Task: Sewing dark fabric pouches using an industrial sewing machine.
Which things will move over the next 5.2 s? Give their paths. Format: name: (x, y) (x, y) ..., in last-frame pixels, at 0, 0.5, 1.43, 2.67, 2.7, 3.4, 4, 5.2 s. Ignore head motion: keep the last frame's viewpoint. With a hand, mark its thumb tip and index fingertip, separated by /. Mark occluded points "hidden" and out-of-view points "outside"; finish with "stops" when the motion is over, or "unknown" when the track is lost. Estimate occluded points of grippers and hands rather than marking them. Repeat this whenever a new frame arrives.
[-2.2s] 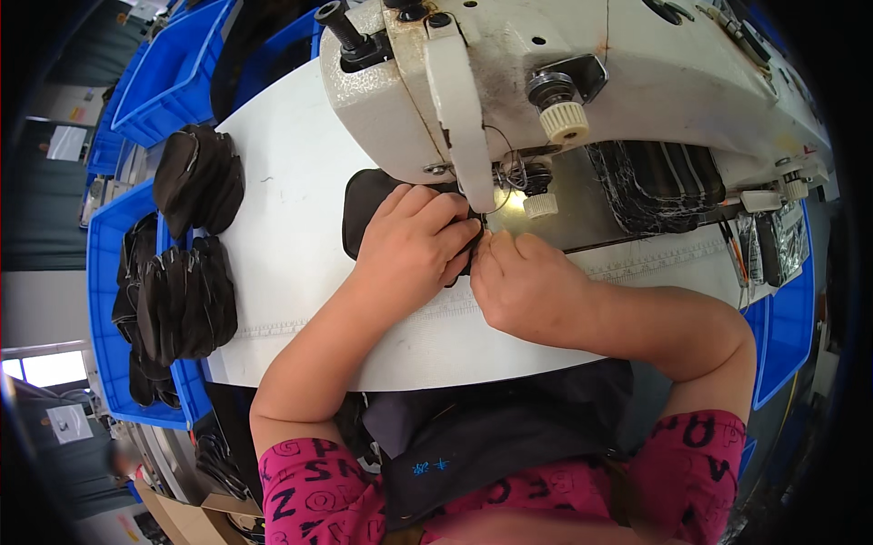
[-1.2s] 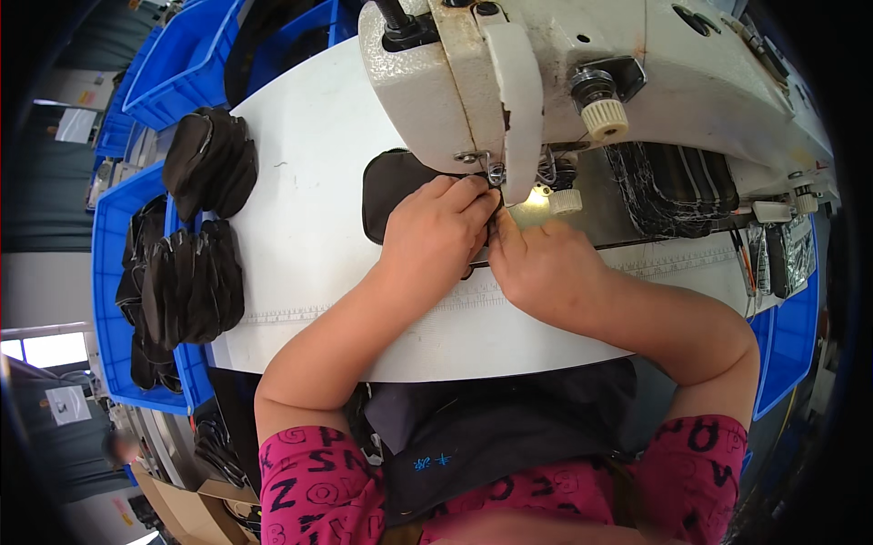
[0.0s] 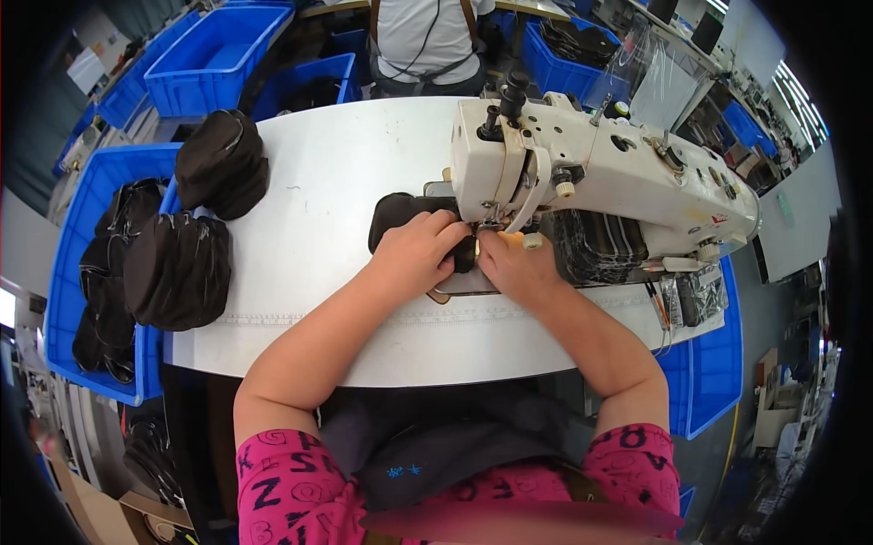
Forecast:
left hand: (451, 261)/(461, 234) (456, 242)/(460, 230) (456, 252)/(464, 230) (457, 257)/(463, 231) (455, 254)/(462, 230) (453, 253)/(462, 232) (455, 252)/(461, 240) (454, 266)/(466, 255)
right hand: (482, 247)/(487, 243) (481, 246)/(484, 246) (477, 250)/(483, 247) (482, 246)/(479, 242) (482, 246)/(478, 239) (478, 251)/(480, 243) (478, 261)/(481, 256) (464, 314)/(465, 288)

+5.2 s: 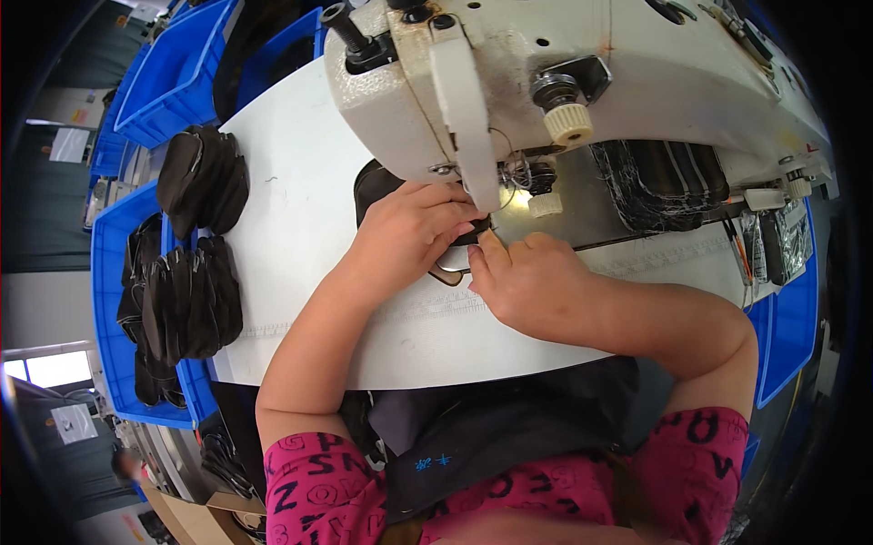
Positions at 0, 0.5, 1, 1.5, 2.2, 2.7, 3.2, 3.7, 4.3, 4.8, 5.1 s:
left hand: (465, 229)/(479, 212) (465, 213)/(471, 198) (462, 212)/(471, 194) (462, 212)/(468, 197) (465, 203)/(469, 192) (461, 201)/(467, 186) (444, 238)/(450, 207) (435, 232)/(443, 210) (443, 239)/(471, 209) (449, 246)/(470, 217) (449, 244)/(468, 219)
right hand: (492, 284)/(488, 252) (501, 262)/(486, 235) (482, 288)/(474, 246) (476, 291)/(467, 250) (473, 292)/(465, 247) (469, 286)/(470, 243) (472, 290)/(461, 241) (471, 291)/(458, 243) (477, 300)/(466, 259) stops

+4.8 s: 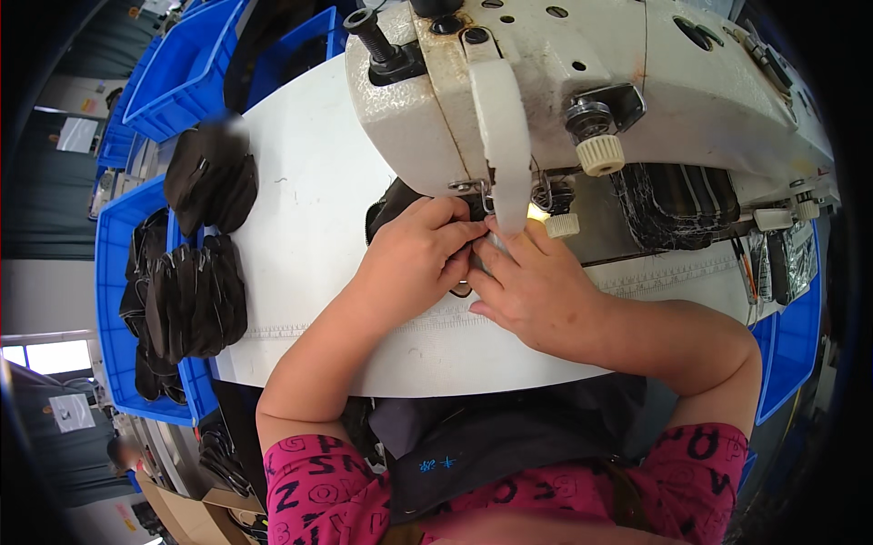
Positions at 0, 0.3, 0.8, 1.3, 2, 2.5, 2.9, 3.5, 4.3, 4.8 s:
left hand: (459, 255)/(481, 227) (460, 254)/(479, 229) (458, 245)/(481, 225) (470, 231)/(479, 208) (474, 229)/(483, 202) (475, 269)/(485, 221) (475, 247)/(497, 214) (482, 253)/(492, 213) (455, 253)/(474, 218) (455, 243)/(483, 213)
right hand: (483, 307)/(477, 265) (482, 307)/(477, 264) (481, 310)/(478, 263) (486, 314)/(477, 270) (501, 310)/(501, 268) (515, 294)/(504, 267) (517, 289)/(503, 267) (521, 285)/(511, 266) (510, 284)/(496, 263) (494, 300)/(486, 287)

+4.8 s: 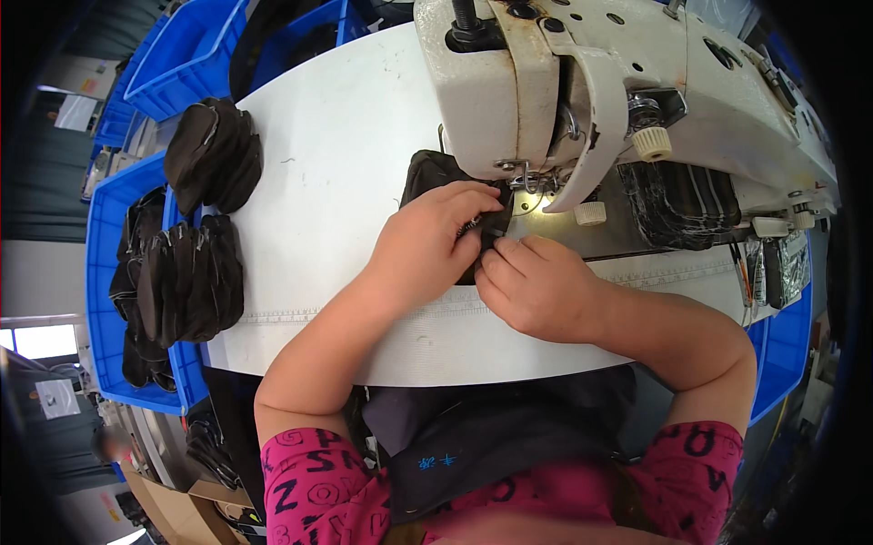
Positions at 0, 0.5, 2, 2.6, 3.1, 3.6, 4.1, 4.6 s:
dark fabric zippered pouch: (454, 215) (454, 228) (463, 235) (458, 210) (456, 197) stops
left hand: (467, 232)/(497, 204) (478, 273)/(504, 231) (486, 286)/(510, 250) (483, 245)/(503, 208) (488, 217)/(493, 192) (478, 230)/(504, 204) (494, 228)/(502, 213) (489, 243)/(501, 226)
right hand: (503, 291)/(496, 278) (521, 303)/(520, 289) (537, 313)/(530, 282) (534, 282)/(522, 250) (537, 267)/(522, 235) (533, 256)/(524, 230) (529, 270)/(520, 251) (530, 280)/(525, 265)

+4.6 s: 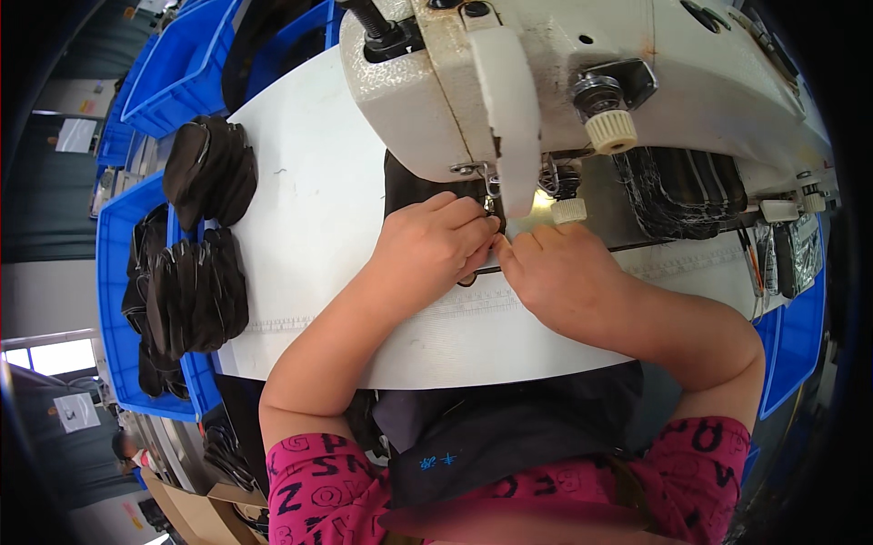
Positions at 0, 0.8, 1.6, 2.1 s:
dark fabric zippered pouch: (442, 193) (437, 183) stops
left hand: (482, 242)/(492, 223) (488, 218)/(488, 206) (478, 214)/(475, 189) (435, 236)/(428, 217)
right hand: (526, 277)/(520, 263) (532, 248)/(514, 224) (522, 240)/(507, 209) (510, 244)/(503, 212)

